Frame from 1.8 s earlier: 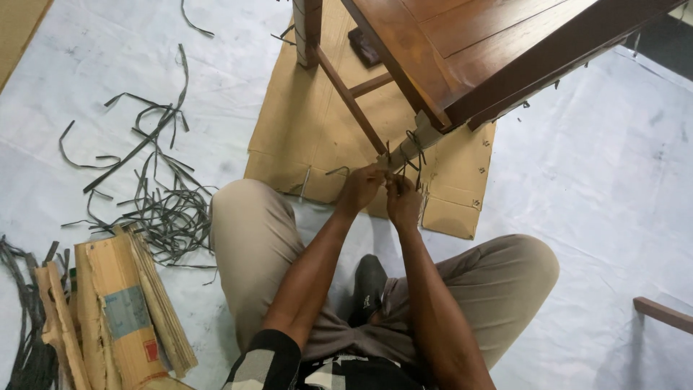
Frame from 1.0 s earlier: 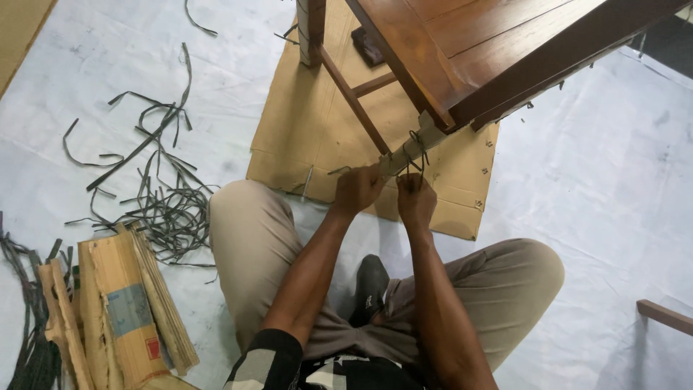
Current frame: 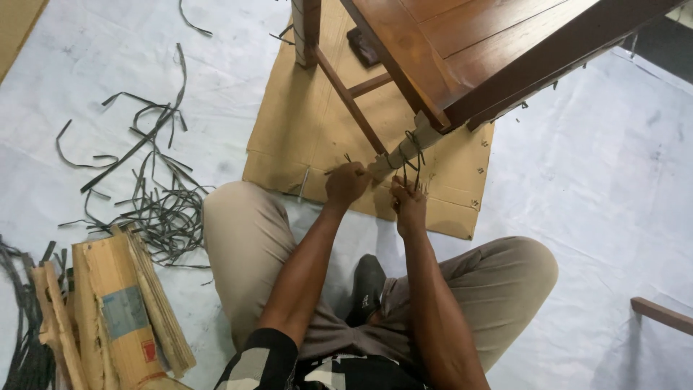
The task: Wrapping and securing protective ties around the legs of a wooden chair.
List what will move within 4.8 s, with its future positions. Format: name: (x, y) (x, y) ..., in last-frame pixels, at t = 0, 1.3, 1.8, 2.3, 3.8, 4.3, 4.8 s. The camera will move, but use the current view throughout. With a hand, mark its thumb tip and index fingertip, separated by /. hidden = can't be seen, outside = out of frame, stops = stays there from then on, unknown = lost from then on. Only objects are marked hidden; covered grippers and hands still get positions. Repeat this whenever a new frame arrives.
left hand: (370, 171)/(363, 177) (390, 174)/(388, 176) (386, 171)/(386, 175) (384, 170)/(381, 171) (390, 162)/(392, 160) (377, 168)/(377, 161) (312, 191)/(310, 185)
right hand: (394, 186)/(395, 179) (388, 179)/(390, 183) (389, 177)/(393, 180) (390, 180)/(390, 175) (395, 185)/(394, 196) (378, 198)/(378, 202) (322, 209)/(323, 213)

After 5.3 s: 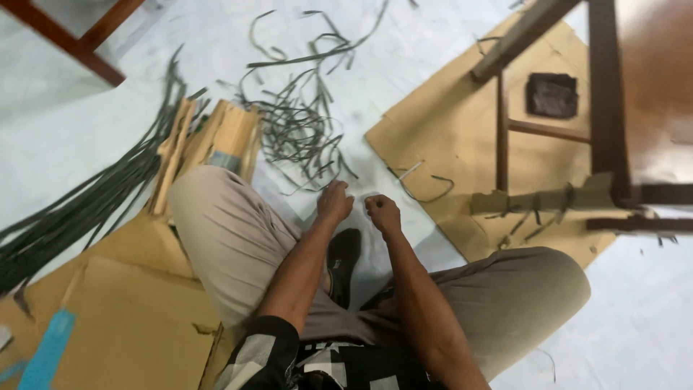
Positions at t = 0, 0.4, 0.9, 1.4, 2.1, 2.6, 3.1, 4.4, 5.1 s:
short black tie strip: hidden hidden (337, 166) (405, 197) (409, 196) (430, 210) (470, 265) (495, 215) (492, 223)
left hand: (351, 198)/(346, 187) (328, 178)/(325, 167) (340, 173)/(340, 163) (397, 208)/(403, 204) (410, 188)/(407, 188) (426, 188)/(425, 190) (473, 206)/(472, 202) (484, 224)/(487, 222) (483, 217)/(479, 217)
right hand: (367, 201)/(367, 202) (359, 202)/(360, 203) (369, 204)/(370, 205) (416, 185)/(411, 185) (412, 198)/(409, 200) (441, 215)/(440, 221) (497, 264)/(494, 269) (509, 227)/(512, 222) (499, 237)/(492, 242)

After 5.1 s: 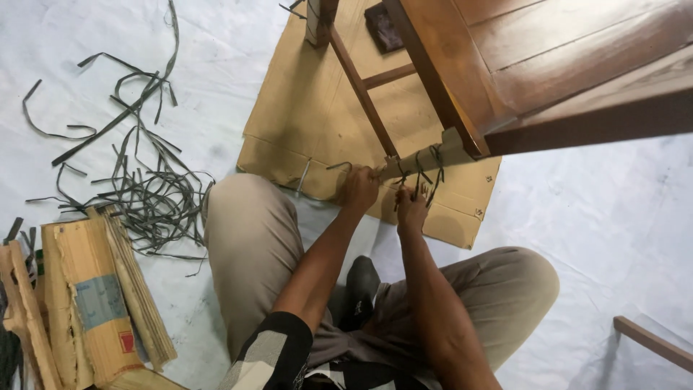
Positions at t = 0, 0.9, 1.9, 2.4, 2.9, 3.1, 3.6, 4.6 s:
left hand: (376, 178)/(374, 178) (387, 204)/(384, 186) (379, 187)/(386, 185) (382, 196)/(384, 194) (384, 199)/(386, 196) (378, 187)/(383, 185) (382, 172)/(386, 175) (387, 187)/(390, 179)
right hand: (400, 188)/(398, 194) (382, 198)/(379, 202) (393, 186)/(393, 185) stops

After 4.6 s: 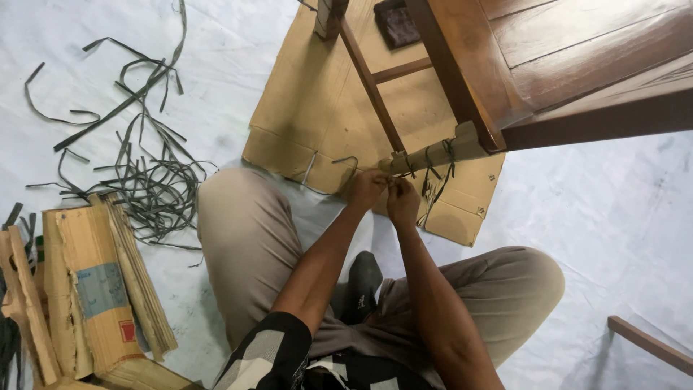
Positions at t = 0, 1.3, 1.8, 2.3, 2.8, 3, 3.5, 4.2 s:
wooden chair: (536, 60) (536, 60) (536, 60) (536, 60) (560, 45) (561, 46) (557, 48) (571, 51)
left hand: (386, 184)/(389, 175) (369, 168)/(369, 167) (360, 174)/(362, 173) (374, 135)/(373, 139) (418, 52)/(413, 43) (434, 46)/(413, 31) (423, 12)/(412, 45) (443, 5)/(426, 32)
right hand: (392, 184)/(392, 182) (399, 187)/(404, 191) (428, 186)/(425, 192) (484, 166)/(484, 162) (523, 166)/(587, 129) (494, 134)/(590, 126) (492, 132)/(587, 122) (520, 141)/(582, 129)

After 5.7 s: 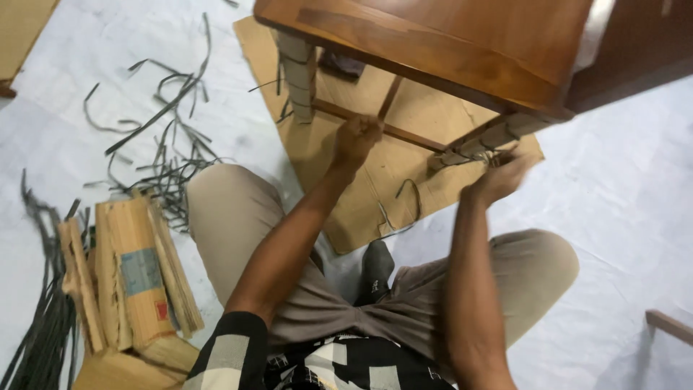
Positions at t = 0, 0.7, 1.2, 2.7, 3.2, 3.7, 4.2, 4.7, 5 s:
curved black tie strip: (416, 200) (360, 185) (261, 219) (237, 252) (240, 250) (241, 246) (294, 242) (336, 201) (381, 187)
narrow folded cardboard strip: (80, 284) (80, 284) (80, 284) (80, 284) (61, 271) (96, 207) (277, 155) (317, 157) (348, 166)
left hand: (386, 126)/(382, 127) (320, 186)/(320, 181) (237, 219)/(233, 214) (146, 261)/(147, 263) (96, 310)/(87, 321) (101, 284)/(62, 293) (286, 217)/(286, 210) (337, 217)/(340, 217) (349, 206)/(347, 199)
right hand: (534, 151)/(507, 146) (367, 190)/(368, 190) (247, 217)/(248, 209) (249, 255)/(245, 250) (258, 251)/(255, 246) (250, 248)/(246, 238) (276, 189)/(277, 196) (321, 205)/(331, 202) (376, 195)/(378, 189)

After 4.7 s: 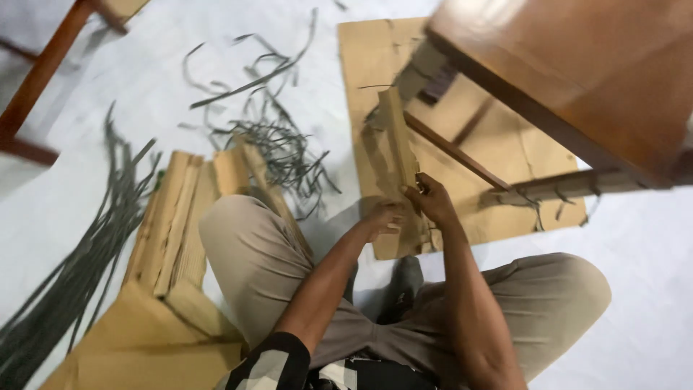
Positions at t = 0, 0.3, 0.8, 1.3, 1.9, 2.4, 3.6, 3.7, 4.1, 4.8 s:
wooden chair: (579, 76) (579, 76) (579, 76) (579, 76) (579, 76) (579, 76) (540, 61) (538, 61) (528, 64) (505, 65)
curved black tie strip: (420, 186) (461, 186) hidden hidden hidden (490, 170) (496, 213) (498, 216) (487, 222) (469, 233)
narrow folded cardboard strip: (401, 146) (423, 163) (431, 156) (434, 157) (437, 156) (439, 157) (428, 165) (427, 167) (423, 175) (418, 172)
left hand: (405, 206)/(404, 208) (416, 200)/(413, 193) (428, 139)/(435, 137) (419, 148)/(424, 139) (420, 142)/(424, 127) (426, 141)/(431, 129) (412, 159)/(410, 147) (412, 162)/(409, 149) (407, 172)/(405, 157) (407, 170)/(416, 149)
right hand: (401, 188)/(409, 188) (450, 194)/(452, 189) (456, 177)/(464, 165) (457, 168)/(468, 163) (465, 170)/(480, 160) (504, 164)/(503, 170) (461, 180)/(468, 173) (461, 183)/(467, 175) (458, 190)/(472, 177) (479, 232)/(473, 240)

